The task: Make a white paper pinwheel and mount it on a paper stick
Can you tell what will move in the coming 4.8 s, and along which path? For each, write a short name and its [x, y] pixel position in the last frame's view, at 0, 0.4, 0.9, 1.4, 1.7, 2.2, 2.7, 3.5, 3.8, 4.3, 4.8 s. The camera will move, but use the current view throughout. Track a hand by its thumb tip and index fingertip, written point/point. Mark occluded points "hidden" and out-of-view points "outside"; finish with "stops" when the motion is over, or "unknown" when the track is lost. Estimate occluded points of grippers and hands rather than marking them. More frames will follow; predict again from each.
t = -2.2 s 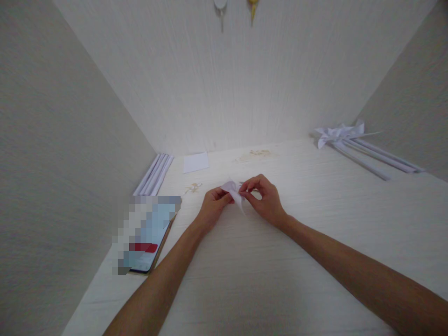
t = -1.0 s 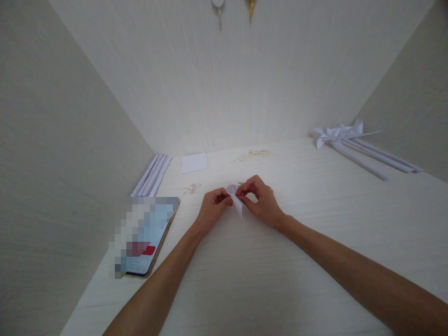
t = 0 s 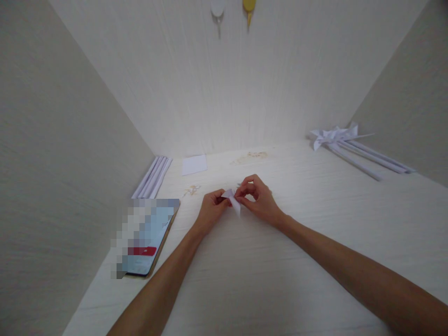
right hand: [235, 199]/[243, 188] [238, 194]/[250, 181] [237, 194]/[249, 183] [237, 194]/[251, 183] [236, 196]/[252, 186] [239, 192]/[253, 180] [238, 196]/[250, 183] [239, 193]/[251, 182] [237, 196]/[249, 185] [237, 199]/[248, 188] [238, 195]/[242, 192]

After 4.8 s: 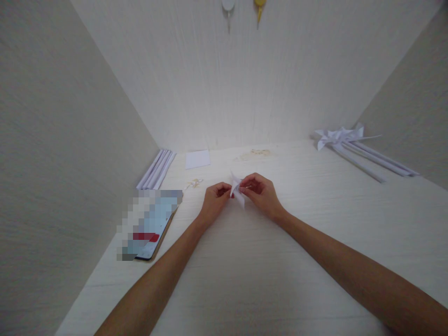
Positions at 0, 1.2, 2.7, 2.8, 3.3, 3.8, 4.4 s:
white paper pinwheel head: [237, 189] [245, 186] stops
rolled white paper stick: hidden hidden [155, 167] [155, 166] [156, 136] [206, 216] [225, 227]
left hand: [235, 192]/[235, 192] [231, 185]/[232, 186] [172, 163]/[170, 164] [172, 163]/[170, 165] [163, 135]/[160, 135] [216, 192]/[221, 185] [231, 197]/[233, 189]
right hand: [240, 189]/[244, 186] [246, 182]/[247, 186] stops

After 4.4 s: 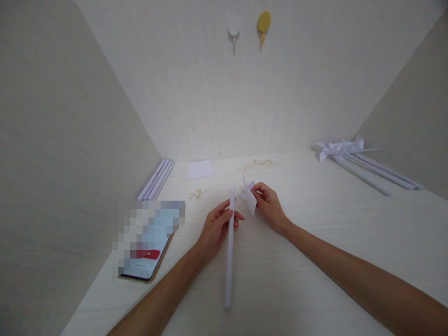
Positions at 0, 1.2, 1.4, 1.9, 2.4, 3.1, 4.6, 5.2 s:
white paper pinwheel head: [249, 195] [249, 199] [249, 198] [247, 199] [246, 199] [244, 198] [224, 188] [256, 174]
rolled white paper stick: [230, 244] [224, 241] [221, 240] [220, 240] [223, 247] [225, 251] [245, 242] [290, 224]
left hand: [236, 210]/[238, 201] [234, 213]/[235, 198] [232, 212]/[234, 197] [232, 212]/[235, 197] [235, 214]/[236, 199] [236, 214]/[236, 199] [236, 212]/[229, 194] [236, 213]/[228, 196]
right hand: [248, 191]/[251, 196] [249, 194]/[250, 198] [249, 194]/[251, 198] [249, 195]/[251, 199] [249, 196]/[251, 201] [248, 197]/[249, 202] [238, 212]/[249, 221] [278, 216]/[286, 217]

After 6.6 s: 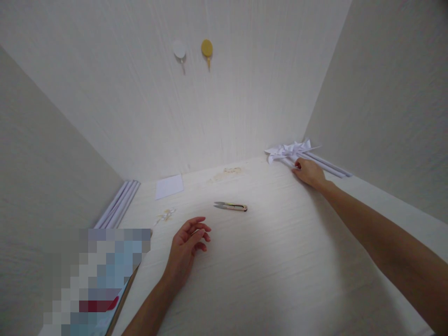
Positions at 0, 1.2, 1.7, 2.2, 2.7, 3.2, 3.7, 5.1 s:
left hand: [206, 230]/[205, 220] [206, 234]/[208, 227] [193, 213]/[197, 211] [177, 183]/[166, 179] [181, 184]/[166, 180] [181, 184]/[166, 180] [180, 184]/[165, 180] [180, 184]/[170, 177]
right hand: [294, 170]/[294, 168] [216, 210]/[219, 215] [212, 212]/[219, 215] stops

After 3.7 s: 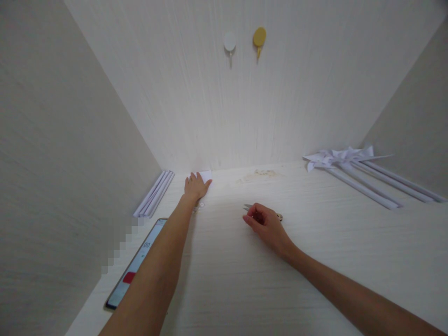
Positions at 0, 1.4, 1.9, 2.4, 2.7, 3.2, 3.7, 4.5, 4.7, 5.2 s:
white square paper sheet: [201, 178] [201, 178] [201, 178] [201, 177] [202, 176] [205, 176] [209, 174] [245, 238] [247, 237] [239, 228]
left hand: [210, 180]/[196, 173] [210, 180]/[201, 171] [210, 180]/[201, 172] [210, 180]/[200, 172] [209, 180]/[200, 171] [210, 180]/[202, 173] [210, 176]/[208, 176] [248, 219]/[248, 226] [245, 220]/[248, 223] [229, 224]/[230, 229]
right hand: [244, 216]/[249, 220] [244, 216]/[249, 220] [244, 217]/[249, 221] [244, 217]/[249, 222] [244, 217]/[249, 221] [244, 217]/[249, 221] [243, 216]/[249, 221] [249, 218]/[250, 218] [249, 220]/[254, 221] [252, 216]/[259, 226]

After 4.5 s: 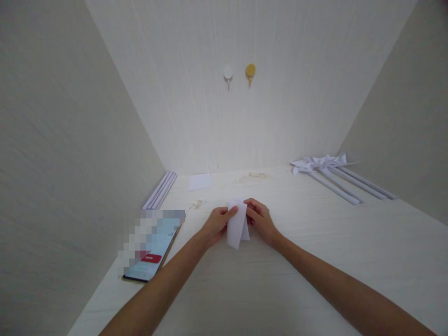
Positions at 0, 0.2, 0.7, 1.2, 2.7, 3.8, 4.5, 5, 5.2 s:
white square paper sheet: [238, 223] [239, 222] [233, 216] [233, 215] [229, 200] stops
left hand: [241, 208]/[240, 215] [238, 208]/[241, 213] [225, 213]/[226, 219] [221, 210]/[217, 221] [215, 204]/[216, 209] [219, 207]/[220, 212] [218, 206]/[218, 208] stops
right hand: [241, 207]/[243, 208] [241, 209]/[245, 211] [244, 206]/[250, 215] [244, 206]/[253, 215] [244, 204]/[247, 203] [249, 198]/[249, 202] [248, 200]/[249, 203] [246, 201]/[247, 205] [246, 202]/[248, 206]

